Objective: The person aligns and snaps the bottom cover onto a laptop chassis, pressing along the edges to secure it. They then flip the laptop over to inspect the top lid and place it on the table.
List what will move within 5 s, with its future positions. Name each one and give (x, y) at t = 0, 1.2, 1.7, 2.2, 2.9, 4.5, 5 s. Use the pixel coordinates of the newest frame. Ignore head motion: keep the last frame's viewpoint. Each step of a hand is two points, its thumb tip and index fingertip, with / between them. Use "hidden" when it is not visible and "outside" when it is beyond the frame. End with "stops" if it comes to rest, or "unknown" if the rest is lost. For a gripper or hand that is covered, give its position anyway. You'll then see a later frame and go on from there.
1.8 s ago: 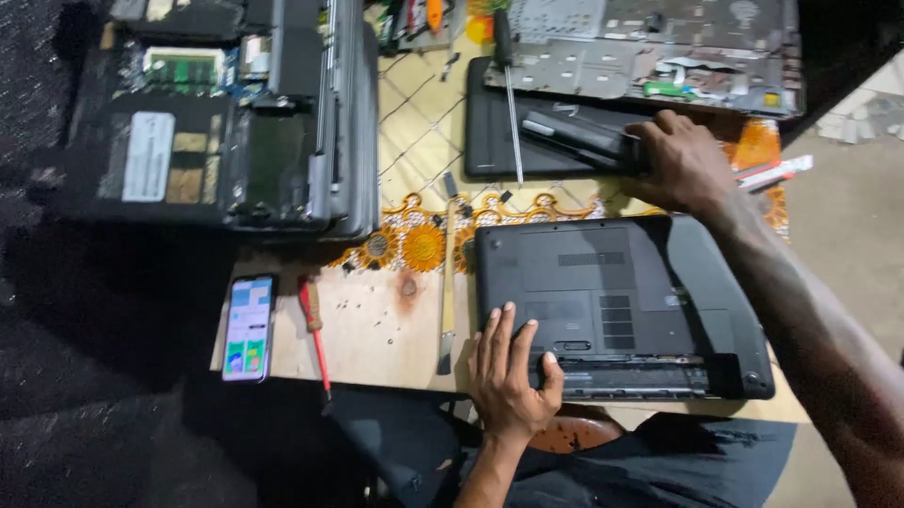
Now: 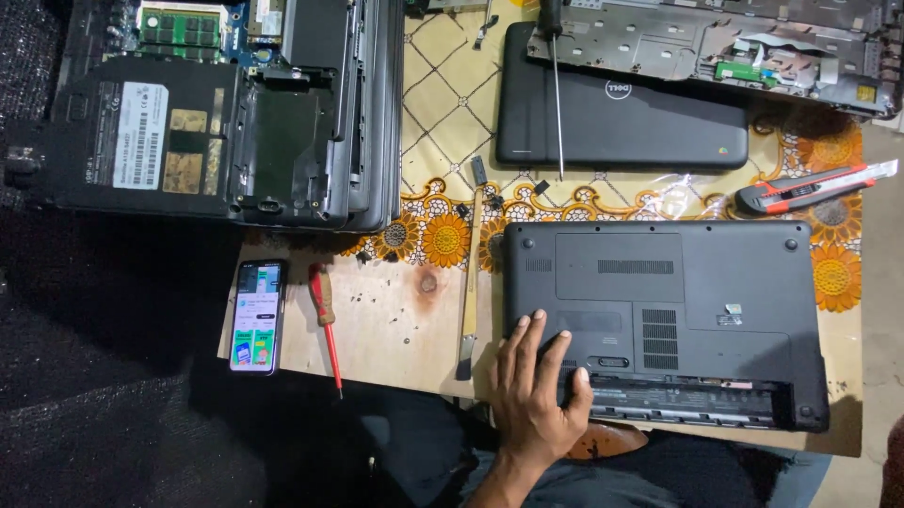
long black laptop battery: hidden hidden hidden (886, 314) (884, 302) (792, 462) (676, 487)
left hand: (578, 369)/(569, 334) (554, 342)/(558, 322) (556, 344)/(558, 323) (565, 372)/(559, 344) (301, 340)/(275, 298) outside/(630, 406) (614, 493)/(585, 442)

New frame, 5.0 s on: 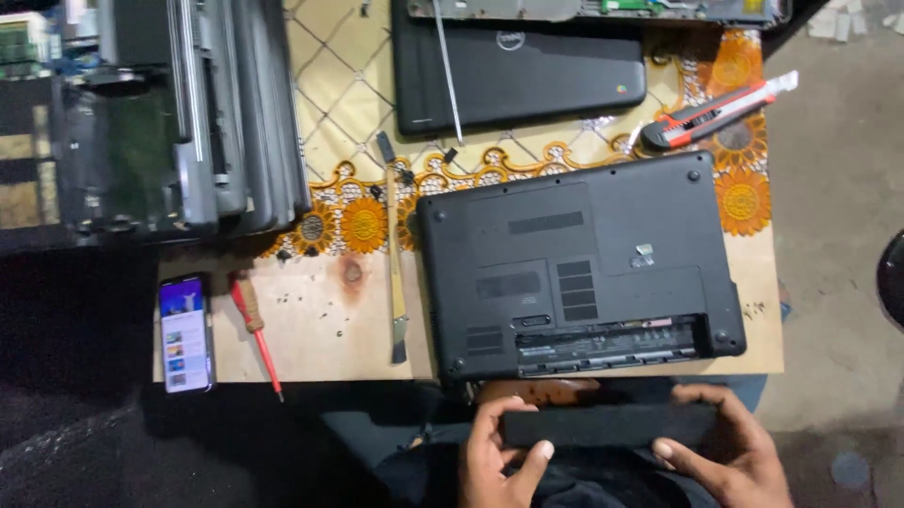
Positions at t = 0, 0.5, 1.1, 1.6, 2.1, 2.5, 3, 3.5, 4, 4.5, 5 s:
long black laptop battery: (610, 426) (623, 408) (625, 390) (618, 357) (614, 351) stops
left hand: (548, 443)/(522, 400) (554, 419)/(536, 398) (550, 409)/(527, 368) (552, 388)/(526, 337) (552, 383)/(525, 333) (549, 380)/(522, 331) (554, 373)/(526, 334) (554, 373)/(529, 336) (553, 368)/(551, 340) (545, 359)/(554, 343) (560, 381)/(557, 336)
right hand: (661, 439)/(676, 395) (677, 439)/(719, 409) (683, 412)/(739, 370) (674, 381)/(719, 338) (671, 375)/(718, 335) (678, 365)/(719, 335) (681, 364)/(712, 335) (679, 363)/(703, 335) (654, 361)/(652, 331) (669, 359)/(650, 337) (640, 364)/(642, 327)

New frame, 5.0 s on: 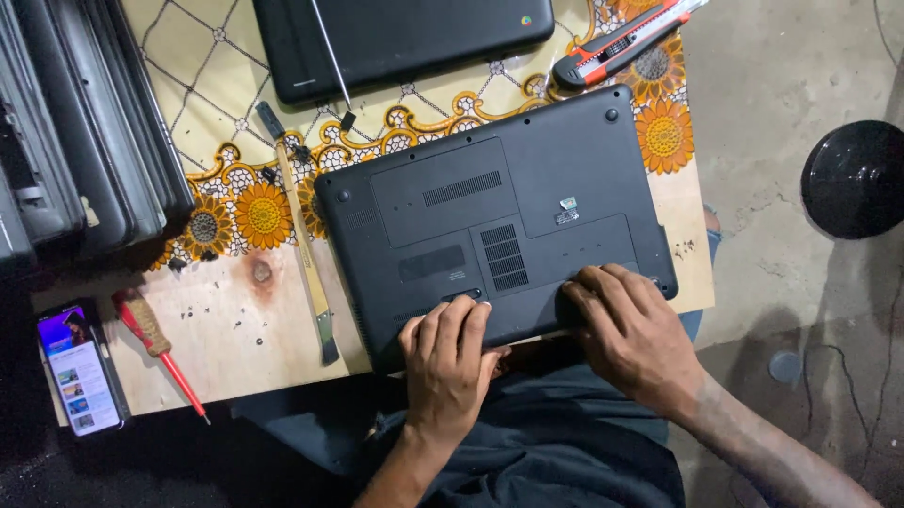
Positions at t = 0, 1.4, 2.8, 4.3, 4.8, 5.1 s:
left hand: (499, 350)/(485, 308) (503, 336)/(487, 306) (469, 353)/(442, 311) (463, 364)/(455, 361) (465, 363)/(464, 365) (466, 373)/(465, 376)
right hand: (574, 322)/(571, 284) (578, 334)/(565, 280) (590, 317)/(599, 278) (625, 316)/(647, 310) (628, 304)/(649, 308) (630, 309)/(653, 316)

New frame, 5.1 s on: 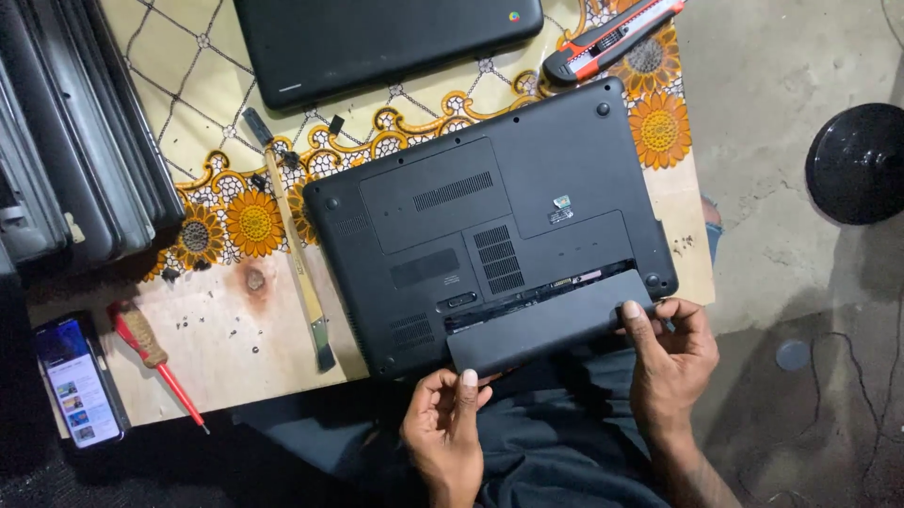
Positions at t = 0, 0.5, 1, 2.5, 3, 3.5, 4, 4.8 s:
long black laptop battery: (551, 322) (549, 323) (548, 335) (547, 326) (548, 315) (546, 309) (547, 302) (547, 301)
left hand: (467, 377)/(466, 380) (467, 373)/(461, 376) (466, 384)/(451, 374) (468, 378)/(460, 378) (471, 368)/(460, 370) (473, 357)/(457, 359) (477, 350)/(461, 355) (516, 336)/(496, 306)
right hand: (632, 309)/(655, 316) (632, 316)/(656, 321) (631, 334)/(650, 314) (633, 324)/(654, 306) (633, 312)/(653, 302) (631, 305)/(653, 304) (631, 296)/(650, 301) (573, 312)/(579, 281)

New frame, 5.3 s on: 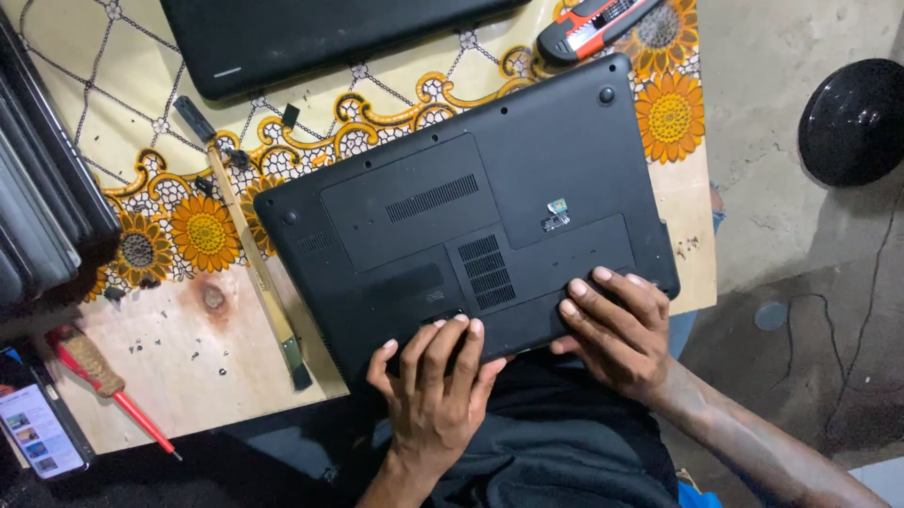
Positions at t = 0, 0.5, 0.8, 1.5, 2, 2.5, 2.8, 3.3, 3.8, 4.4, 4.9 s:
long black laptop battery: (534, 323) (534, 329) (531, 335) (534, 337) (532, 329) (535, 330) (533, 330) (532, 330) (534, 331) (533, 333) (534, 342)
left hand: (501, 355)/(475, 324) (488, 364)/(477, 323) (491, 373)/(476, 327) (487, 371)/(476, 328) (481, 365)/(474, 326) (475, 373)/(476, 327) (500, 391)/(501, 360) (490, 342)/(506, 330) (501, 374)/(504, 339) (506, 377)/(489, 332) (505, 381)/(487, 338)
right hand: (554, 342)/(563, 305) (588, 342)/(582, 308) (578, 347)/(578, 320) (578, 337)/(580, 315) (593, 339)/(579, 313) (601, 342)/(574, 315) (574, 349)/(562, 323) (539, 368)/(517, 335) (581, 350)/(580, 312) (628, 322)/(596, 286) (603, 340)/(599, 295)

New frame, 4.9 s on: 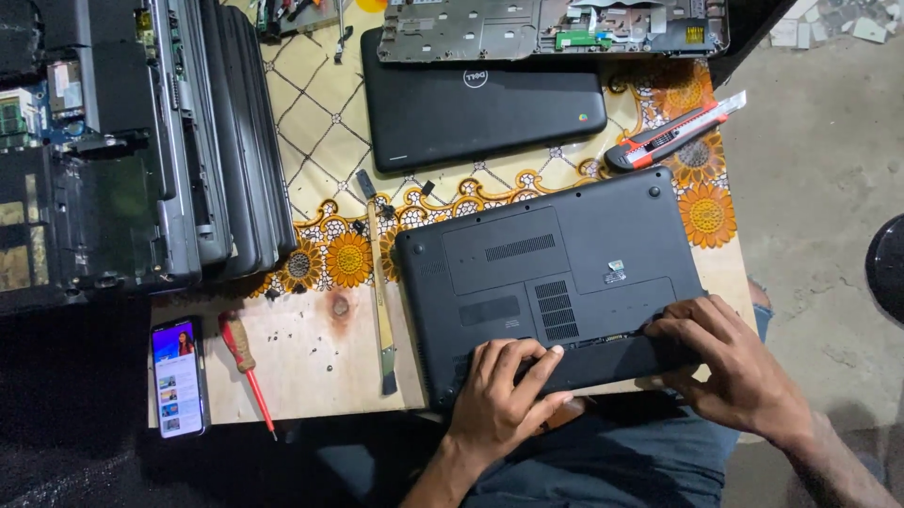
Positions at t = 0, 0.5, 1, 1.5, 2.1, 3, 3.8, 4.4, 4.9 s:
left hand: (567, 390)/(556, 349) (567, 394)/(555, 346) (569, 394)/(555, 346) (563, 363)/(571, 340) (566, 383)/(566, 341) (591, 345)/(589, 344) (545, 385)/(549, 354) (543, 388)/(544, 357) (546, 383)/(547, 342)
right hand: (653, 373)/(649, 331) (658, 374)/(643, 331) (662, 371)/(640, 326) (635, 371)/(621, 330) (628, 381)/(621, 336) (620, 379)/(607, 347) (646, 378)/(629, 329) (650, 388)/(632, 335) (650, 390)/(628, 333)

